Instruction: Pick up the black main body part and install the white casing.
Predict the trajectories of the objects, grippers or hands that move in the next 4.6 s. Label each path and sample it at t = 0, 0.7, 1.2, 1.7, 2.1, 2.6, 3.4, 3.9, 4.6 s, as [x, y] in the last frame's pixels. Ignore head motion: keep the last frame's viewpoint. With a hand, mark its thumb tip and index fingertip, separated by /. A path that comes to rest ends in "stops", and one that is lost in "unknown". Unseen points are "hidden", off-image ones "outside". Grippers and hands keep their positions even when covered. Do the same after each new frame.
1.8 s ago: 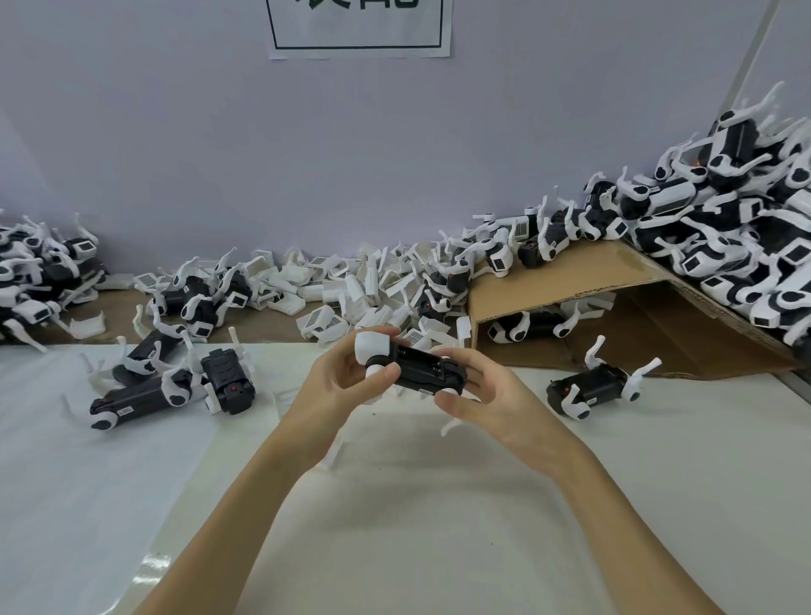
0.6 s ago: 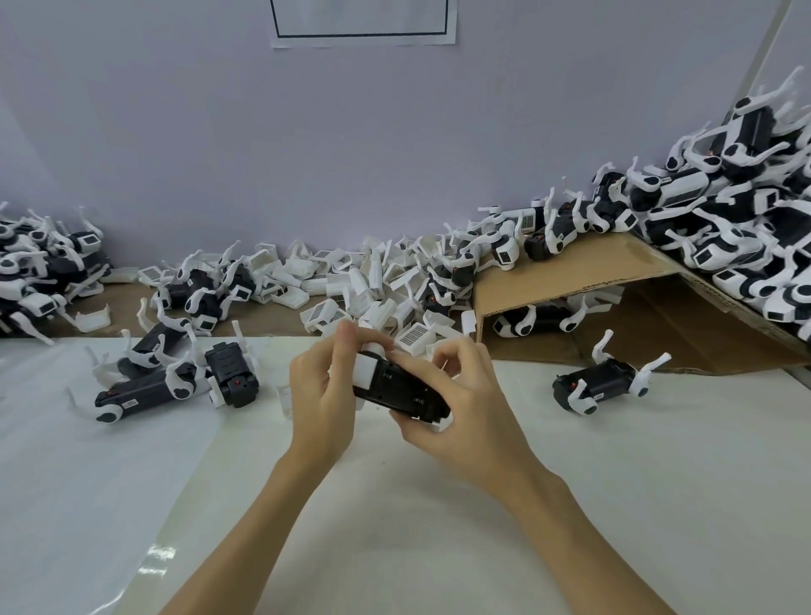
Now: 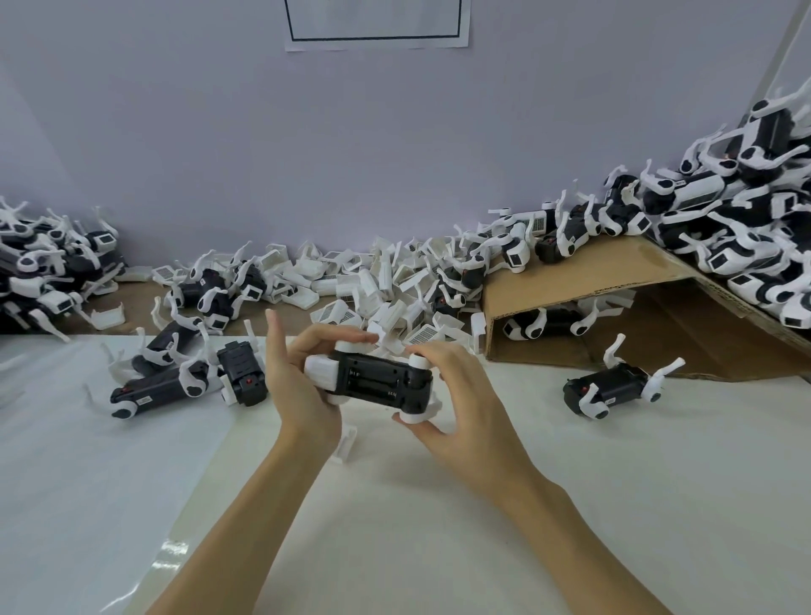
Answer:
black robot dog body with white legs: [371, 379] [395, 379] [401, 378] [360, 320] [361, 316] [407, 348] [427, 376] [430, 378] [440, 367]
white plastic casing: hidden hidden hidden hidden [458, 377] [498, 336] [437, 361] [443, 368] [445, 371]
left hand: [281, 311]/[362, 346] [335, 309]/[384, 354] [353, 309]/[384, 340] [338, 304]/[356, 322] [355, 320]/[352, 330] [405, 365]/[388, 326] [416, 350]/[406, 360] [436, 359]/[420, 359] [409, 364]/[413, 328]
right hand: [401, 415]/[412, 355] [409, 405]/[421, 360] [431, 366]/[428, 382] [456, 373]/[448, 353] [457, 395]/[462, 360] [486, 333]/[488, 335] [417, 400]/[432, 346] [423, 393]/[435, 343] [446, 382]/[446, 361]

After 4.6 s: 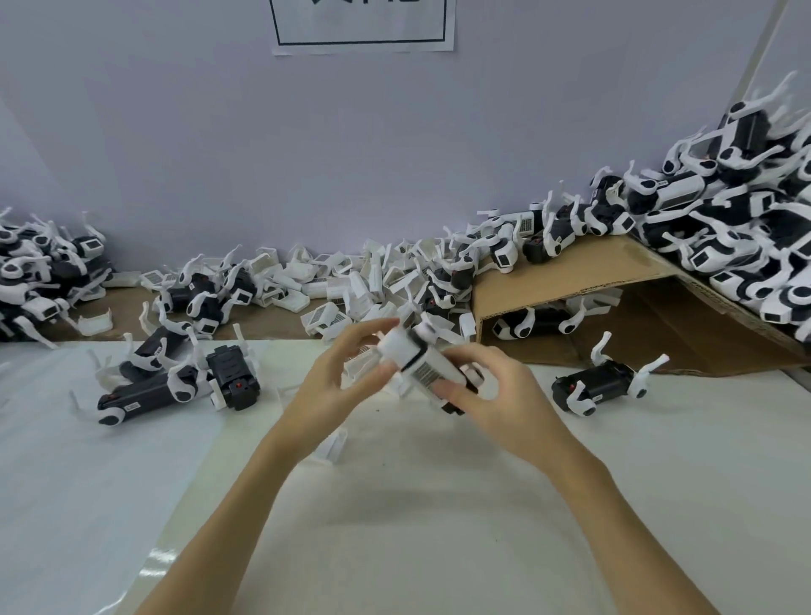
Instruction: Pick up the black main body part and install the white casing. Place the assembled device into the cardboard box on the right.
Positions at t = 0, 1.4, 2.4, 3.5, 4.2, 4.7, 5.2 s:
black robot dog body with white legs: [428, 368] [419, 372] [773, 124] hidden hidden hidden hidden
black robot dog body with white legs: [233, 377] [233, 377] [233, 377] [411, 379] [427, 353] [415, 355] [406, 365]
left hand: [397, 365]/[401, 329] [409, 363]/[409, 357] [328, 312]/[353, 332] [396, 388]/[414, 354] [401, 343]/[380, 324] [392, 349]/[378, 318] [357, 321]/[377, 342]
right hand: [434, 382]/[435, 361] [418, 389]/[429, 343] [666, 174]/[605, 196] [441, 348]/[415, 351] [459, 336]/[435, 336] [441, 354]/[437, 344] [451, 383]/[430, 354]

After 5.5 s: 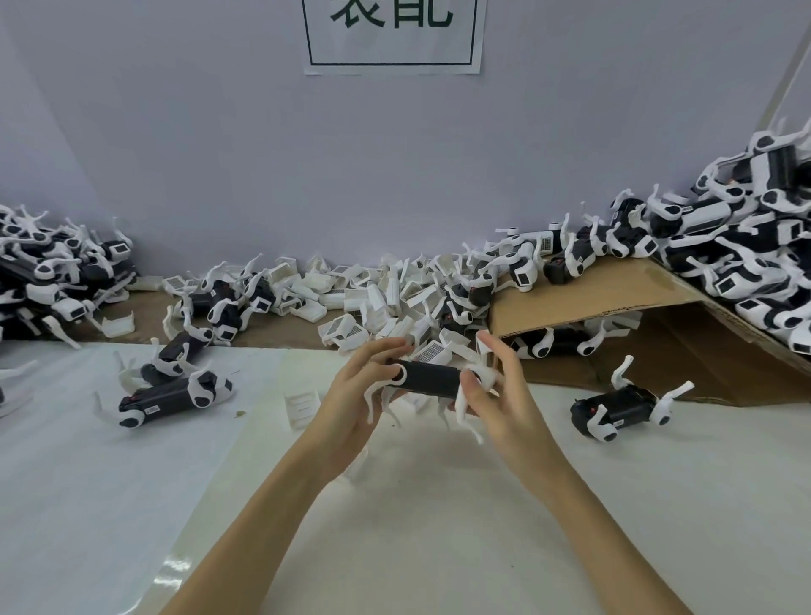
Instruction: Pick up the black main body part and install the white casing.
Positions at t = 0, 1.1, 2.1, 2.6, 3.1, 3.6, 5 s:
black robot dog body with white legs: [428, 379] [467, 382] [422, 372] [430, 373] [427, 390] [368, 389] [429, 418]
white plastic casing: [351, 460] [351, 460] [351, 460] [351, 460] [351, 460] [351, 460] [487, 378]
left hand: [398, 372]/[410, 348] [443, 375]/[425, 332] [413, 391]/[403, 321] [419, 401]/[402, 347] [407, 355]/[403, 372] [312, 330]/[346, 366] [386, 346]/[402, 374]
right hand: [459, 374]/[473, 331] [442, 402]/[447, 360] [431, 415]/[449, 350] [447, 399]/[461, 339] [451, 380]/[444, 394] [365, 443]/[418, 351] [494, 355]/[480, 340]

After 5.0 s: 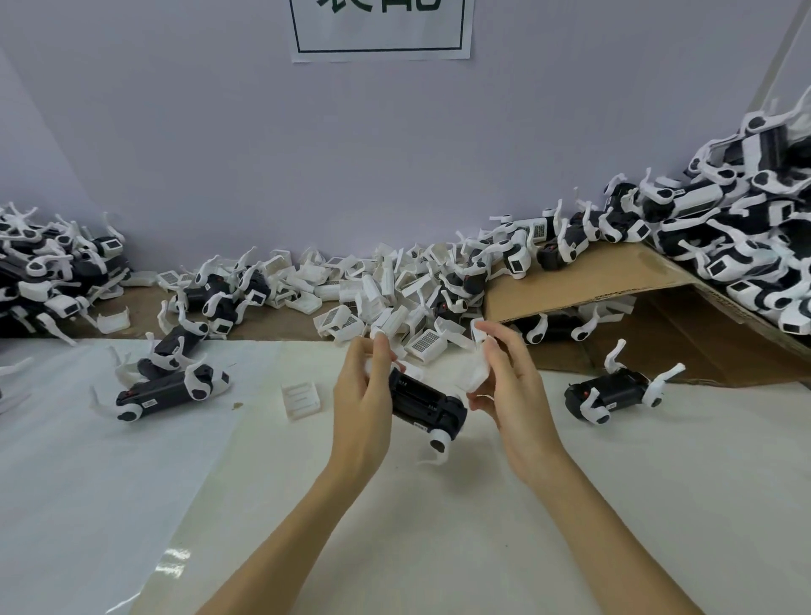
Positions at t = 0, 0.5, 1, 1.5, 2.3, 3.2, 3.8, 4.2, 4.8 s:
black robot dog body with white legs: [422, 403] [421, 399] [419, 398] [424, 400] [434, 392] [431, 374] [426, 381] [409, 398] [529, 240]
white plastic casing: [476, 361] [463, 366] [451, 377] [426, 386] [439, 386] [438, 384] [437, 393] [416, 390] hidden
left hand: [379, 334]/[397, 362] [373, 333]/[398, 360] [374, 335]/[404, 361] [393, 335]/[414, 352] [416, 397]/[438, 338] [429, 378]/[416, 346] [429, 365]/[413, 362] [398, 338]/[395, 354] [319, 312]/[313, 311]
right hand: [487, 342]/[473, 327] [437, 373]/[453, 329] [419, 383]/[440, 361] [401, 416]/[420, 351] [437, 416]/[442, 378] [422, 396]/[433, 357] [423, 400]/[424, 376] [408, 410]/[403, 377] [544, 237]/[515, 251]

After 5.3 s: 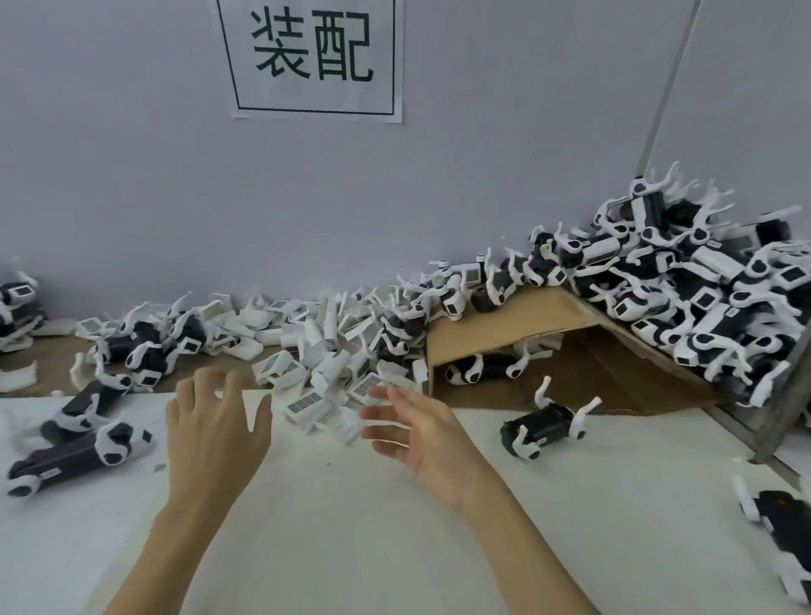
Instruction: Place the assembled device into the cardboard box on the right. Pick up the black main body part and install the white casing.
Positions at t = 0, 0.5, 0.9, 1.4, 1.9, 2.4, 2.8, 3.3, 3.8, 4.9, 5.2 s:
black robot dog body with white legs: [70, 459] [109, 434] [254, 399] [338, 424] [349, 409] [346, 419] [341, 415] [345, 431] [340, 433] [362, 423] [343, 412]
left hand: [256, 403]/[236, 394] [180, 434]/[157, 417] [320, 415]/[291, 387] [336, 431]/[335, 410] [340, 399]/[334, 376] [309, 398]/[329, 366] [332, 394]/[331, 386] [373, 443]/[357, 382] [332, 389]/[352, 381] [373, 435]/[363, 400] [350, 415]/[335, 384]
right hand: [386, 387]/[367, 396] [360, 420]/[336, 433] [366, 419]/[346, 427] [391, 387]/[367, 394] [396, 392]/[388, 387] [395, 399]/[387, 407] [373, 426]/[382, 381] [362, 444]/[358, 397] [359, 451]/[361, 391] [374, 419]/[356, 428] [388, 411]/[359, 430]

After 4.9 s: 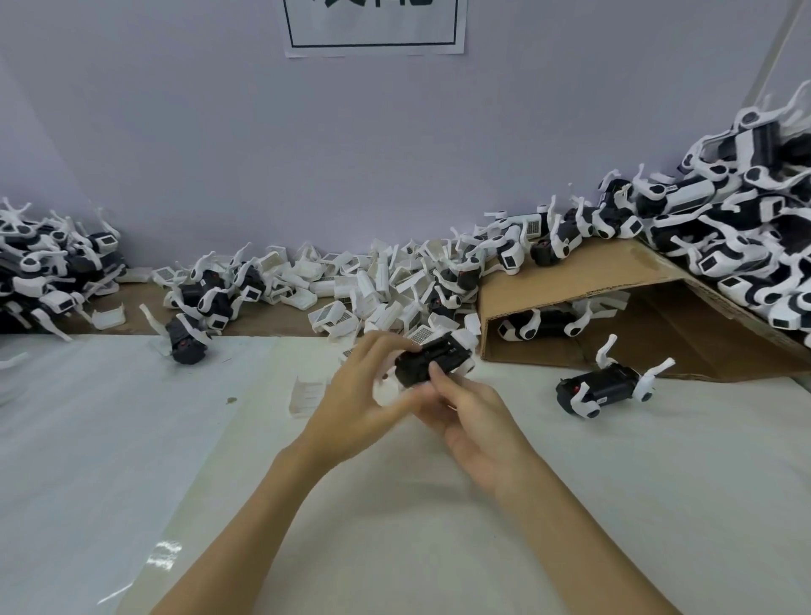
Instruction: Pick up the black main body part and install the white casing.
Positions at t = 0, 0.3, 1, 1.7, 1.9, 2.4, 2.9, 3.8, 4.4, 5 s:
black robot dog body with white legs: [431, 360] [410, 349] [382, 373] [352, 351] [358, 347] [357, 337] [344, 324] [395, 357] [413, 366] [437, 366]
white plastic casing: [396, 372] [396, 372] [396, 372] [396, 372] [396, 372] [384, 393] [377, 401] [463, 352] [429, 353] hidden
left hand: [431, 381]/[419, 348] [405, 362]/[391, 331] [356, 326]/[381, 362] [366, 330]/[372, 335] [331, 317]/[361, 327] [339, 333]/[342, 321] [328, 319]/[309, 312] [381, 341]/[396, 340] [406, 349]/[410, 342] [450, 380]/[416, 366]
right hand: [430, 367]/[410, 375] [443, 360]/[414, 377] [384, 398]/[399, 353] [422, 379]/[424, 341] [407, 410]/[395, 371] [395, 407]/[410, 397] [387, 417]/[386, 400] [462, 343]/[463, 339] [430, 360]/[429, 330] [432, 396]/[433, 359]

